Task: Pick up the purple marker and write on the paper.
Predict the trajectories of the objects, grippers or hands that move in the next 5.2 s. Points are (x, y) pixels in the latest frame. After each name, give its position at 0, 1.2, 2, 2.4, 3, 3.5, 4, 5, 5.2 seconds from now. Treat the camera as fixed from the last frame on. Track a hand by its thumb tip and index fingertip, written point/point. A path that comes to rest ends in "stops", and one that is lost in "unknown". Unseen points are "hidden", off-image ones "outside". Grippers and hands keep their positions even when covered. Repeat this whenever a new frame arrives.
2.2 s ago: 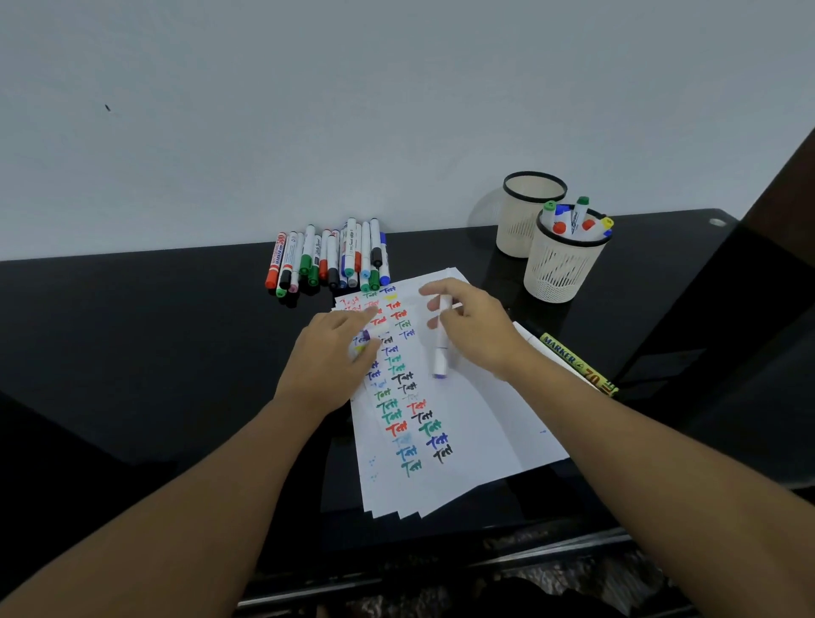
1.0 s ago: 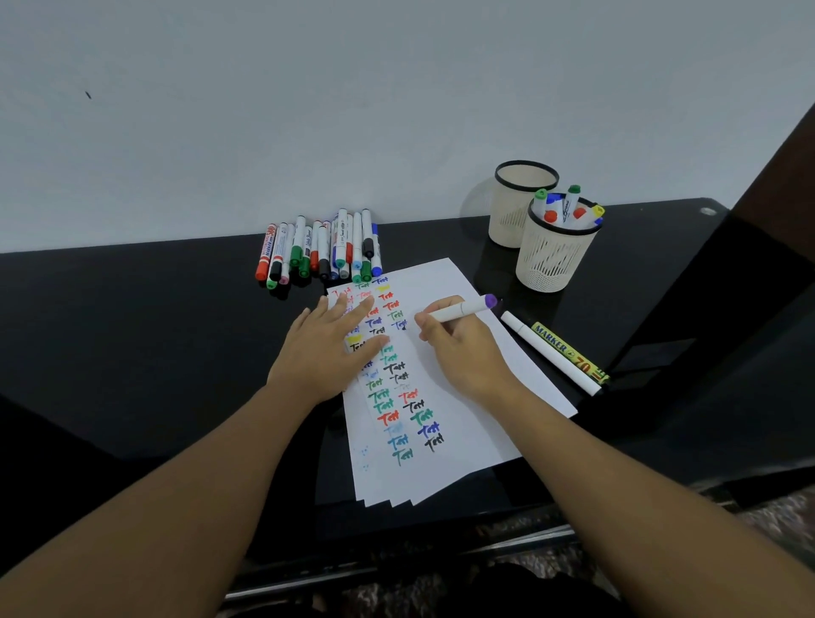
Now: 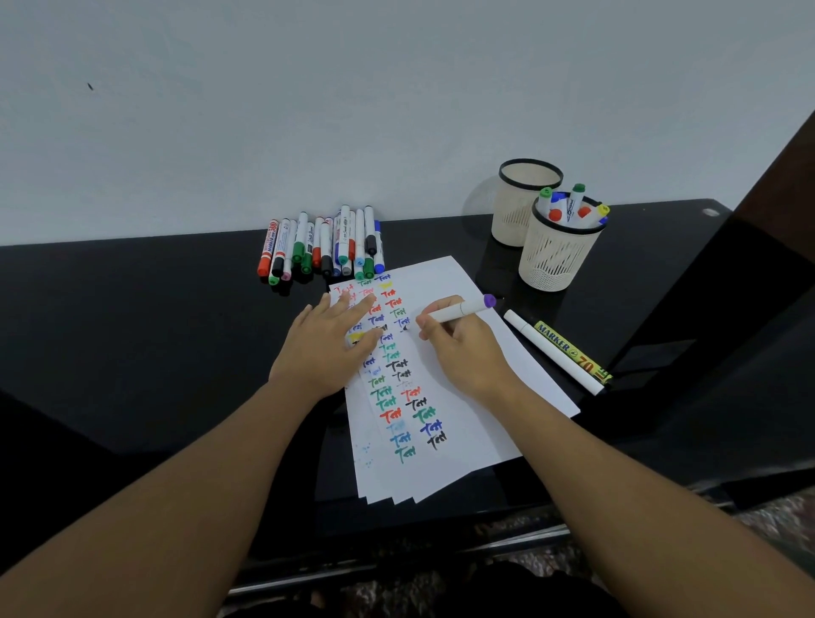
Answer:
white marker with purple end: (453, 312) (459, 311) (459, 312) (464, 315) (424, 309) (415, 313) (401, 321) (423, 321) (427, 321)
white cap with purple tip: hidden hidden hidden (343, 328) (352, 315) (358, 313) (369, 318) stops
left hand: (375, 328)/(368, 292) (376, 328)/(367, 291) (375, 328)/(366, 291) (359, 322)/(343, 294) (351, 319)/(352, 304) (353, 318)/(354, 305) (363, 323)/(364, 296) (362, 323)/(366, 311) (358, 320)/(362, 306)
right hand: (423, 311)/(421, 318) (430, 311)/(430, 316) (430, 311)/(430, 319) (443, 307)/(434, 301) (420, 310)/(424, 291) (418, 312)/(411, 302) (396, 322)/(384, 293) (415, 324)/(416, 293) (416, 326)/(421, 307)

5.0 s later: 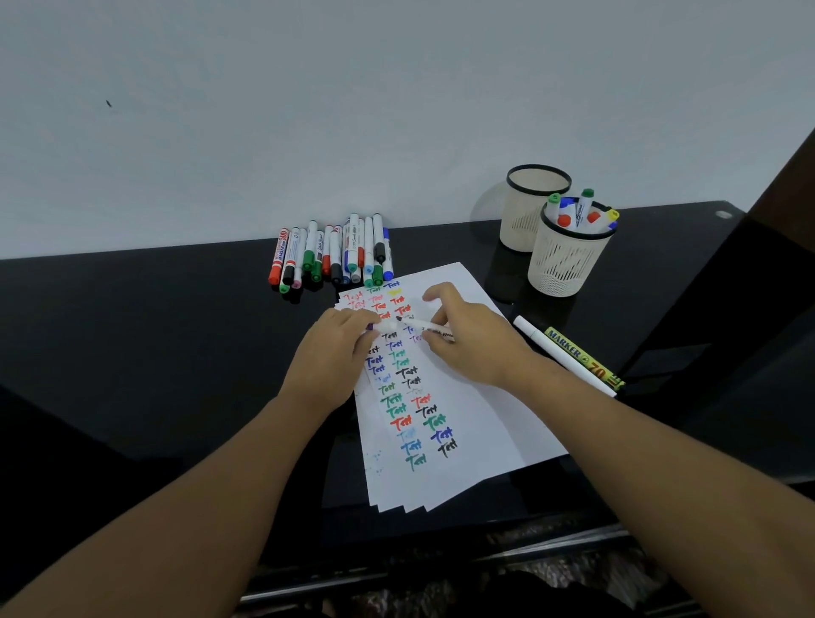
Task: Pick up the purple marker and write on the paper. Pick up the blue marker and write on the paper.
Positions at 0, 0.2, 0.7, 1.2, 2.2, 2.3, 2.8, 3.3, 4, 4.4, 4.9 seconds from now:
white marker with purple end: (433, 327) (436, 328) (417, 330) (429, 322) (487, 250) (499, 236) (619, 161) (599, 196) (583, 216) stops
left hand: (372, 331)/(375, 318) (368, 327)/(371, 314) (375, 335)/(379, 316) (400, 347)/(380, 313) (399, 348)/(380, 312) (398, 349)/(380, 314) (402, 349)/(380, 318) (401, 350)/(379, 317) (404, 350)/(380, 316) (402, 349)/(378, 313) (393, 341)/(369, 314)
right hand: (424, 331)/(425, 300) (425, 333)/(430, 314) (406, 334)/(396, 297) (418, 316)/(397, 289) (466, 251)/(478, 287) (479, 244)/(486, 260) (619, 144)/(612, 164) (588, 185)/(593, 212) (564, 213)/(585, 208) (497, 227)/(496, 234) (416, 289)/(407, 260)

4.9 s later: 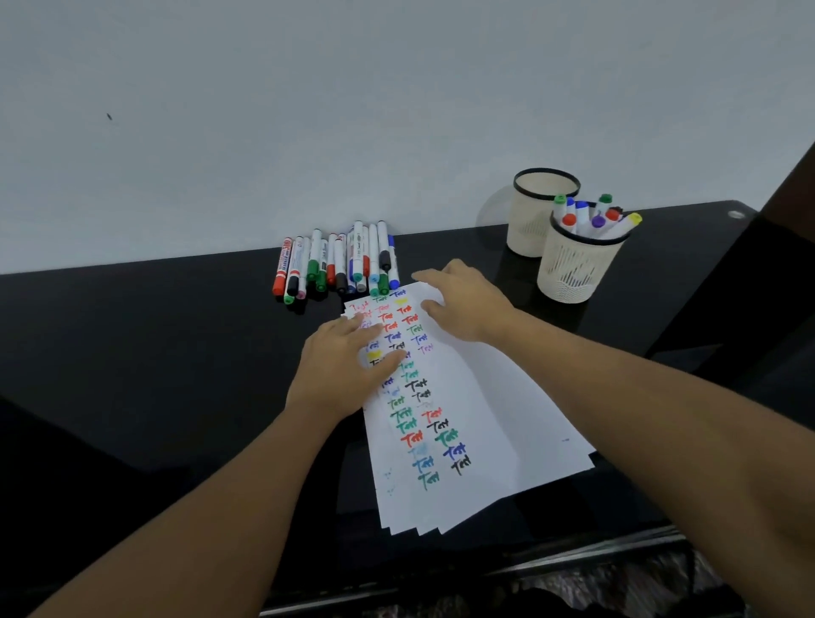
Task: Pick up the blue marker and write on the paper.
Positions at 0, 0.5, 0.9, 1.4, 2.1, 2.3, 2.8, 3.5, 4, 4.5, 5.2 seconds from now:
blue marker: (392, 261) (392, 261) (400, 262) (432, 270) (419, 331) (411, 333) (407, 337) (441, 329) (471, 338) (466, 341) (463, 341)
blue marker cap: (393, 284) (393, 284) (409, 276) (412, 266) (388, 336) (389, 336) (389, 339) (381, 334) stops
left hand: (401, 353)/(376, 325) (400, 351)/(377, 325) (399, 350)/(378, 322) (400, 348)/(377, 320) (383, 342)/(383, 322) (382, 347)/(380, 326) (386, 347)/(382, 331) (391, 349)/(384, 312) (390, 350)/(388, 330) (399, 354)/(390, 329) (397, 353)/(390, 331)
right hand: (423, 298)/(414, 268) (387, 285)/(382, 254) (402, 275)/(408, 250) (446, 282)/(450, 266) (429, 327)/(426, 315) (404, 331)/(399, 318) (396, 335)/(398, 326) (441, 347)/(441, 318) (445, 339)/(444, 340) (438, 341)/(446, 368) (437, 346)/(452, 374)

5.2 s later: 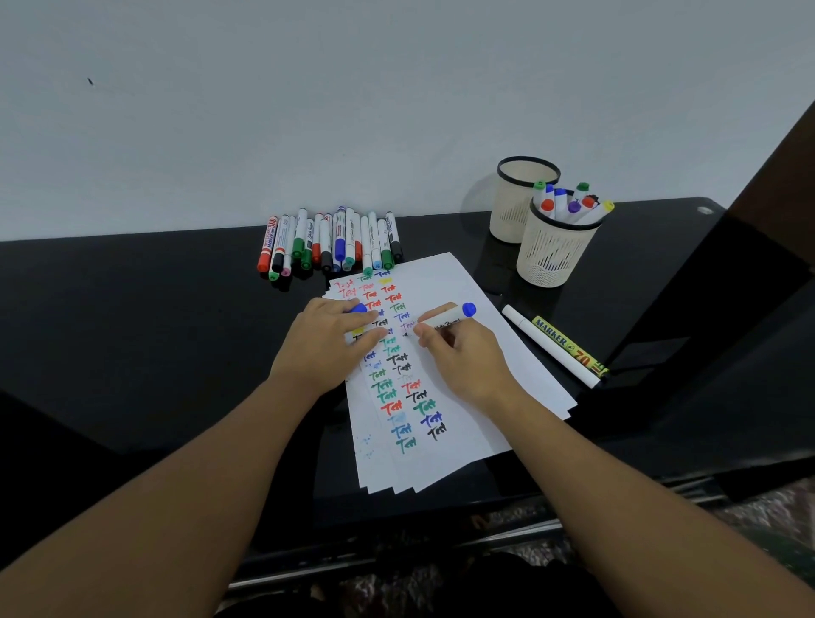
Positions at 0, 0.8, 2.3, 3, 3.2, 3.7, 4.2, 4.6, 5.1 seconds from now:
blue marker: (443, 319) (449, 316) (465, 314) (434, 309) (427, 309) (410, 313) (403, 314) (397, 317) (412, 306)
blue marker cap: (359, 308) (359, 308) (357, 316) (358, 311) (358, 309) (368, 313) (370, 318) (372, 320) (404, 301)
left hand: (379, 329)/(373, 309) (379, 330)/(373, 309) (365, 320)/(363, 285) (352, 318)/(354, 300) (352, 315)/(356, 297) (359, 320)/(367, 304) (369, 323)/(362, 297) (375, 328)/(364, 292) (385, 331)/(362, 301)
right hand: (419, 322)/(432, 350) (422, 316)/(435, 347) (447, 308)/(439, 300) (428, 313)/(428, 298) (430, 313)/(420, 300) (411, 315)/(400, 301) (408, 318)/(392, 284) (389, 318)/(382, 292) (413, 307)/(389, 279)

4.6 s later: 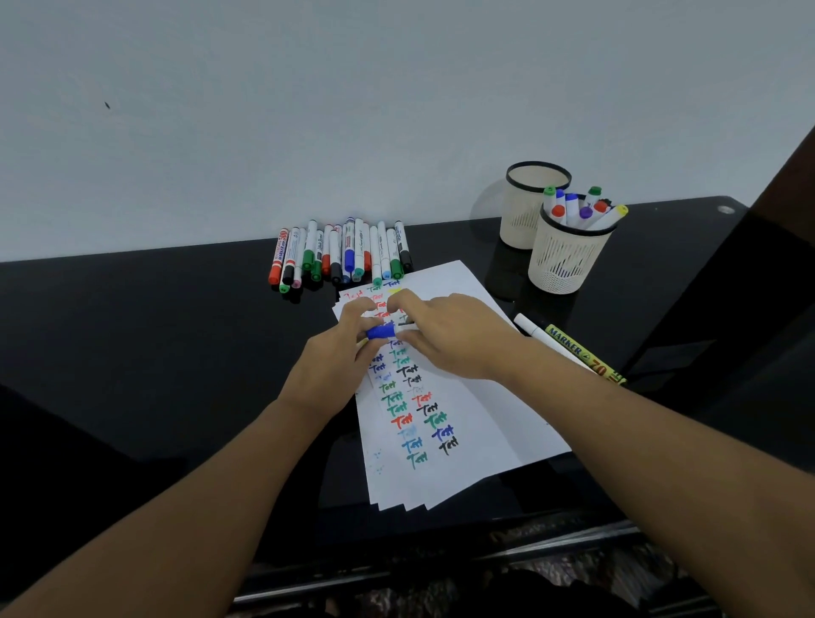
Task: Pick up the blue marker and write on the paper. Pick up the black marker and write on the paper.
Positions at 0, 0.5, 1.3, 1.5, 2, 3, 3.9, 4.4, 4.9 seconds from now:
blue marker: (406, 327) (421, 316) (441, 308) (453, 297) (576, 180) (586, 213) (577, 221) stops
blue marker cap: (381, 331) (413, 312) (462, 263) (490, 255) (594, 153) hidden hidden hidden hidden
black marker cap: (405, 260) (405, 260) (405, 260) (405, 260) (405, 260) (405, 260) (405, 260) (407, 262) (421, 254)
left hand: (384, 340)/(372, 303) (394, 342)/(371, 312) (394, 343)/(372, 317) (395, 344)/(371, 318) (394, 344)/(371, 318) (394, 344)/(370, 319) (373, 328)/(360, 315) stops
right hand: (398, 329)/(391, 304) (422, 317)/(398, 290) (448, 304)/(426, 275) (446, 306)/(458, 281) (561, 183)/(582, 176) (563, 206)/(571, 203) (419, 290)/(410, 266) (405, 274)/(407, 258) (416, 267)/(412, 262)

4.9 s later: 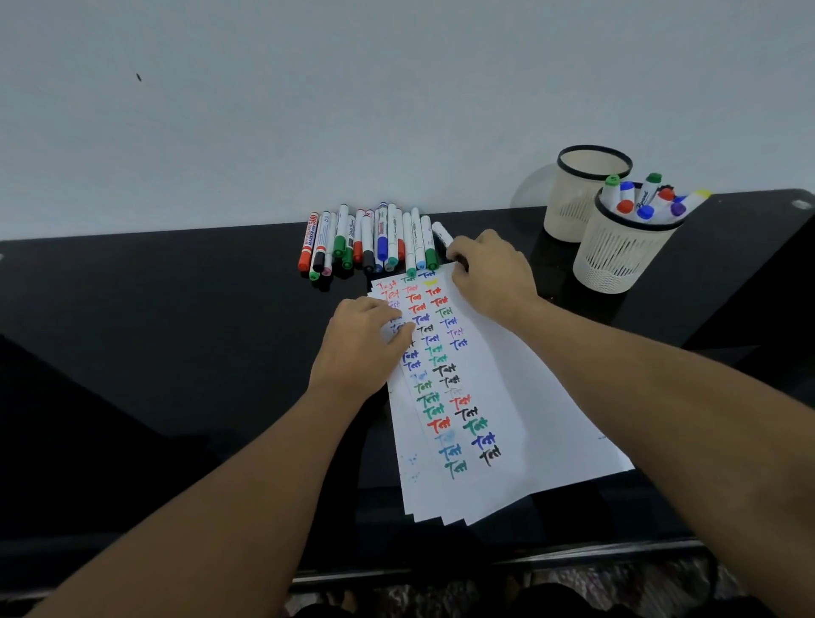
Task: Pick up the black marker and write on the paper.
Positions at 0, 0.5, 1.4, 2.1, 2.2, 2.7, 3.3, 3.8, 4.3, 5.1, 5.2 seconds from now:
black marker: (450, 242) (470, 252) (445, 315) (449, 304) (459, 303) (517, 302) (515, 340) stops
black marker cap: (463, 245) (490, 233) (433, 315) (421, 312) (414, 312) stops
left hand: (406, 321)/(396, 309) (408, 322)/(395, 303) (416, 330)/(409, 298) (404, 322)/(401, 307) (403, 323)/(395, 311) (414, 328)/(419, 304) (417, 333)/(418, 311) stops
right hand: (455, 258)/(450, 253) (485, 242)/(484, 227) (440, 315)/(433, 304) (450, 307)/(444, 280) (479, 300)/(458, 281) (494, 298)/(494, 299) (483, 338)/(480, 347) stops

